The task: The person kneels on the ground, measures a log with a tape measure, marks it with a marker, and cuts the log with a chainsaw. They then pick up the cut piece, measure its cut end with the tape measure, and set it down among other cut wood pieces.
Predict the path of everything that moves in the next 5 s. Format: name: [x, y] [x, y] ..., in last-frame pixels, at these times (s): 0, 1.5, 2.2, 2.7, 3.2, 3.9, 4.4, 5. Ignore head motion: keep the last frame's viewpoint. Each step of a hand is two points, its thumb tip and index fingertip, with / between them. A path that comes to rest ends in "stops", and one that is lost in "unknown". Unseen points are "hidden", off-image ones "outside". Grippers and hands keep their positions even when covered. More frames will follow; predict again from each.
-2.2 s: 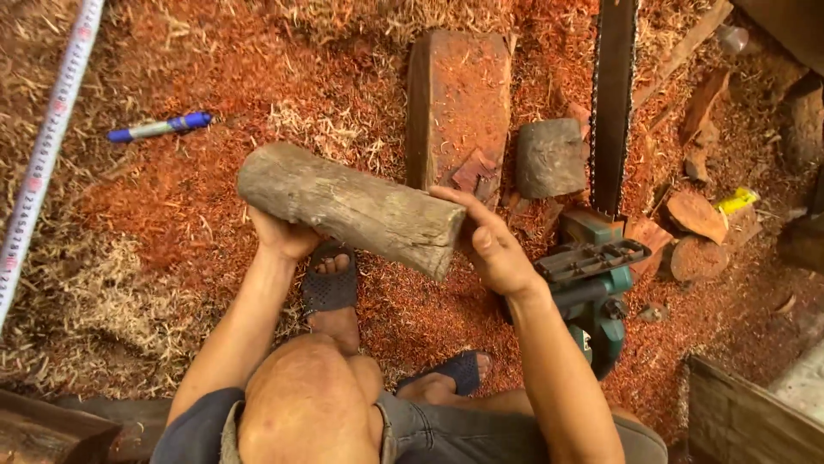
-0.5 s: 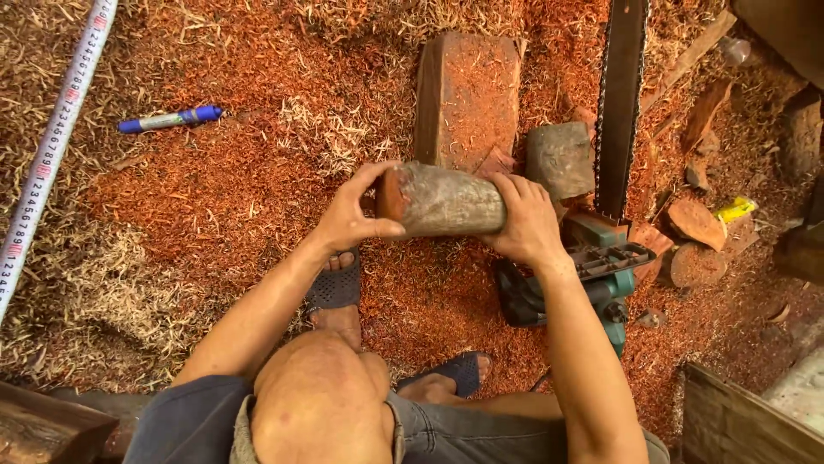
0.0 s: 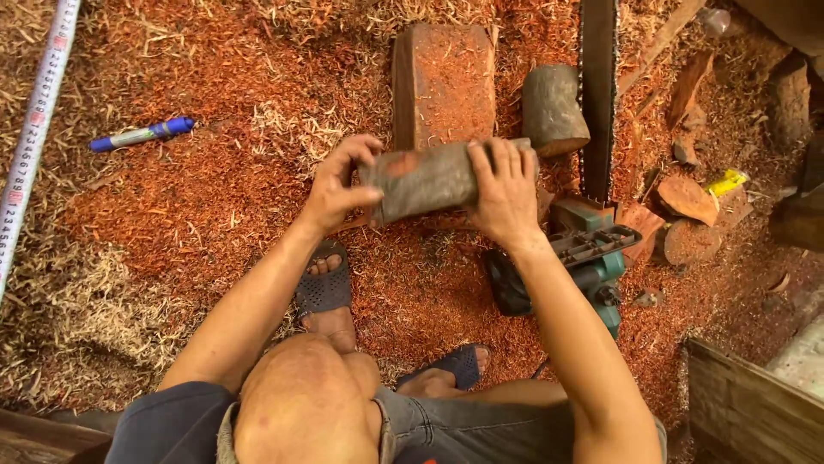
long grey log with a knot: [444, 179] [459, 183] [468, 171] [464, 174] [473, 174] [466, 171] [457, 174] [458, 168]
white tape measure: [32, 135] [32, 135] [397, 210] [362, 196] [399, 193] [427, 195] [366, 195] [372, 184]
left hand: [372, 191]/[368, 160] [137, 85]/[100, 57] [346, 212]/[335, 204] [348, 203]/[337, 197] [351, 193]/[341, 189] [377, 188]/[370, 177] [370, 189]/[363, 186] [377, 180]/[361, 180]
right hand: [475, 195]/[476, 142] [528, 178]/[560, 131] [498, 186]/[565, 127] [489, 193]/[557, 128] [521, 180]/[568, 136] [546, 170]/[575, 161] [541, 164]/[547, 160] [533, 161]/[550, 153]

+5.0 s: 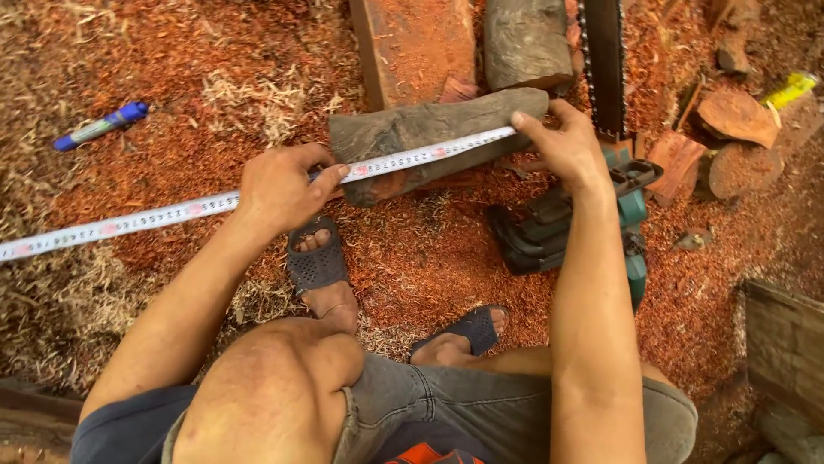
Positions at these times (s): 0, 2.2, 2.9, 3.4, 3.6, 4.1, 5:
long grey log with a knot: [435, 140] [424, 173] [365, 139] [344, 142] [385, 162] [405, 63] [408, 130]
white tape measure: [309, 182] [133, 118] stops
thin reddish wood sliver: hidden hidden [455, 211] [445, 215] [474, 215] [500, 202] [580, 174]
left hand: [344, 170]/[331, 172] [357, 202]/[329, 145] [304, 165]/[324, 138] [282, 174]/[305, 132] [319, 170]/[334, 138] [344, 117]/[349, 77] [338, 147]/[357, 116]

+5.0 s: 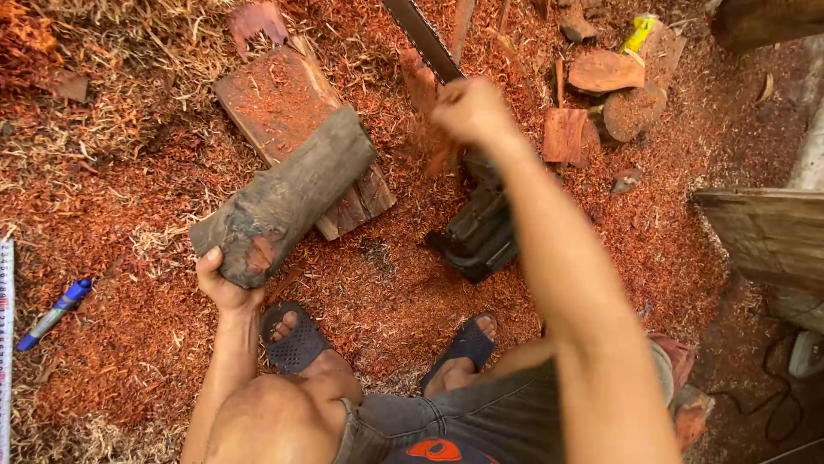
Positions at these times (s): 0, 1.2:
long grey log with a knot: [286, 196] [296, 231]
left hand: [214, 250]/[227, 212] [220, 282]/[216, 249]
right hand: [439, 118]/[438, 112] [527, 166]/[531, 136]

